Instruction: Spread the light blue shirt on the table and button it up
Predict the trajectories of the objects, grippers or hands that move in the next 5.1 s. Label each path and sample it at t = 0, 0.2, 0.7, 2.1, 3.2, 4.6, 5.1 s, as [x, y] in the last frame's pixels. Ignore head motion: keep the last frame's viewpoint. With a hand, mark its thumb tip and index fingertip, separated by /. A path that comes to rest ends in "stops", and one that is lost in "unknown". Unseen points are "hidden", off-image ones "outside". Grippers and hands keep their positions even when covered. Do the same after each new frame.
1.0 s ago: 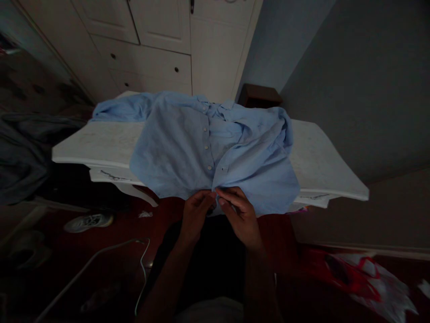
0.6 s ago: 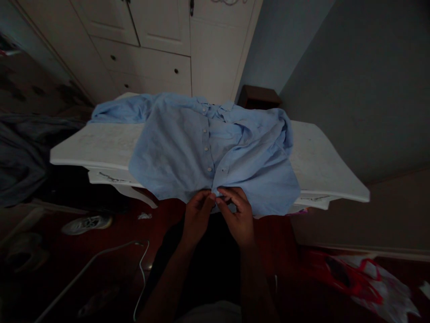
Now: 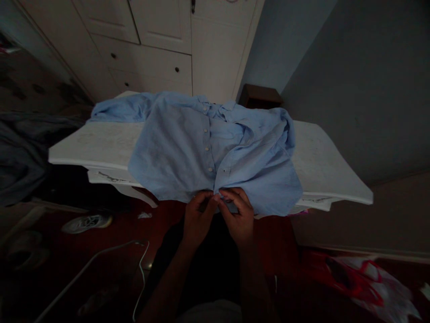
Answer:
left hand: [218, 196]/[218, 198] [215, 197]/[216, 198] [215, 196]/[219, 193] [216, 195]/[224, 187] [216, 189]/[221, 184] [215, 189]/[220, 191] [216, 196]/[220, 192]
right hand: [221, 200]/[218, 193] [224, 200]/[221, 192] [224, 197]/[214, 193] [229, 191]/[226, 191] [231, 191]/[231, 196] [226, 197]/[222, 201] [225, 196]/[221, 197]

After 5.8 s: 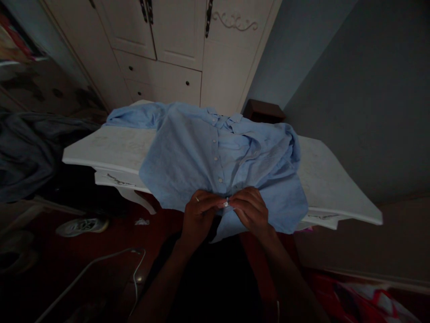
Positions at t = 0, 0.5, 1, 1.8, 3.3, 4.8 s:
right hand: [233, 204]/[230, 206] [234, 204]/[231, 206] [234, 204]/[232, 207] [232, 206]/[231, 199] [239, 214]/[235, 209] [228, 210]/[224, 216]

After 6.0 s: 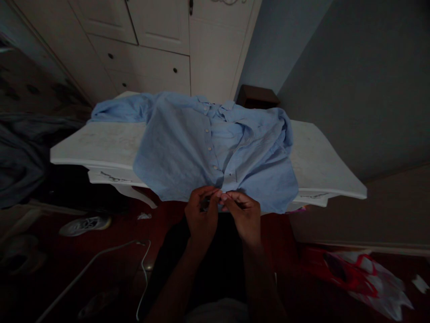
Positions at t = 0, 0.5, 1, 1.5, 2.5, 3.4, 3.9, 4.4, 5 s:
left hand: [218, 192]/[212, 188] [219, 193]/[208, 193] [219, 191]/[208, 194] [220, 192]/[212, 195] [222, 195]/[216, 194] [171, 182]/[150, 181] [147, 182]/[134, 182] [140, 185]/[134, 180] [214, 166]/[219, 165]
right hand: [223, 195]/[219, 197] [224, 197]/[221, 201] [224, 198]/[222, 196] [224, 195]/[221, 196] [230, 194]/[228, 196] [277, 200]/[282, 202] unknown

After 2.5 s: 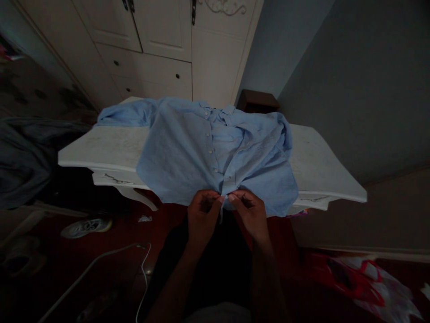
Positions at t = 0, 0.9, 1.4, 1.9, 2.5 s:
left hand: [223, 197]/[216, 196] [172, 185]/[152, 183] [149, 184]/[137, 184] [143, 188]/[138, 182] [215, 169]/[219, 168]
right hand: [230, 196]/[229, 199] [277, 203]/[282, 205] unknown

